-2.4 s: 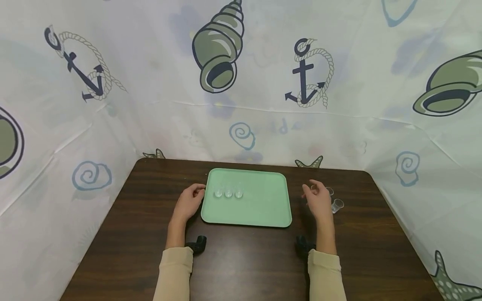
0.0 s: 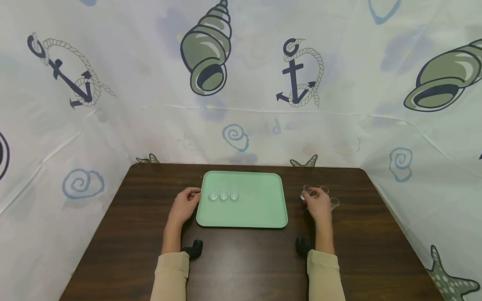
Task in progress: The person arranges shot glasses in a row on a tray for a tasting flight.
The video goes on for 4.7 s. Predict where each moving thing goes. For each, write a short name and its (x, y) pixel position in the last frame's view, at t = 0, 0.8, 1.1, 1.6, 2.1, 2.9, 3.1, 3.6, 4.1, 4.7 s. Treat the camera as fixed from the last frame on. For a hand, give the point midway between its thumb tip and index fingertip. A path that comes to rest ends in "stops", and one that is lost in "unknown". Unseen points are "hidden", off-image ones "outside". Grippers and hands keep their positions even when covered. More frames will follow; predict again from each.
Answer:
clear shot glass: (306, 192) (301, 191) (300, 190) (288, 187) (282, 188) (265, 190) (260, 191) (253, 192) (245, 194) (245, 193)
right hand: (299, 190) (295, 188) (294, 187) (282, 185) (274, 184) (257, 185) (251, 185) (245, 188) (237, 191) (238, 190)

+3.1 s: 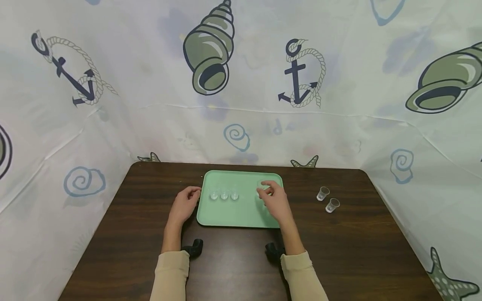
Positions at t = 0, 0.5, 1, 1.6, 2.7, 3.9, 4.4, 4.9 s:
clear shot glass: (261, 191) (253, 192) (246, 194) stops
right hand: (252, 185) (246, 188) (238, 191) (238, 190) (243, 190) (288, 184) (307, 184) (329, 190)

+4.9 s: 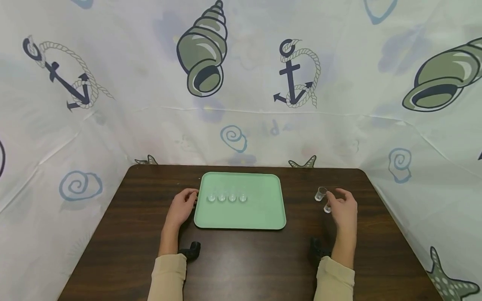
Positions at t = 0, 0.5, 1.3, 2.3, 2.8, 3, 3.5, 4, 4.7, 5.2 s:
clear shot glass: (330, 206) (331, 205) (331, 205) (331, 204) (329, 201) (327, 199) (316, 193) (305, 188) (292, 187) (284, 189)
right hand: (326, 190) (328, 198) (323, 202) (325, 202) (323, 199) (321, 197) (311, 190) (299, 186) (286, 186) (276, 188)

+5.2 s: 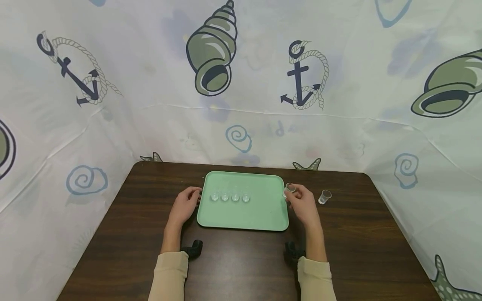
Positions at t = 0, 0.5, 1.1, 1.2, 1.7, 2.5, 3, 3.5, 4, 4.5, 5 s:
clear shot glass: (288, 191) (276, 194) (266, 197) (265, 197) (258, 198) stops
right hand: (280, 189) (269, 189) (258, 192) (256, 193) (251, 195) (250, 195) (255, 193) (276, 188) (303, 186) (323, 190) (322, 193)

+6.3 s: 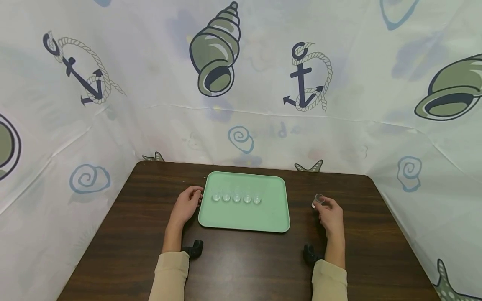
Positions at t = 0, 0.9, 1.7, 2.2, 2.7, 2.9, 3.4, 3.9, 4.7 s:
clear shot glass: (318, 201) (309, 197) (294, 193) (288, 193) (278, 198) (276, 199) (271, 199) (268, 199) (267, 198)
right hand: (310, 200) (303, 196) (288, 192) (280, 191) (269, 194) (267, 196) (264, 197) (262, 197) unknown

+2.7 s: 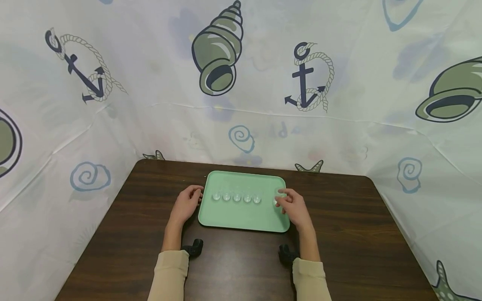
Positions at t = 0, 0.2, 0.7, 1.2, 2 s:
clear shot glass: (279, 197) (276, 198) (272, 199) (268, 199) (268, 198)

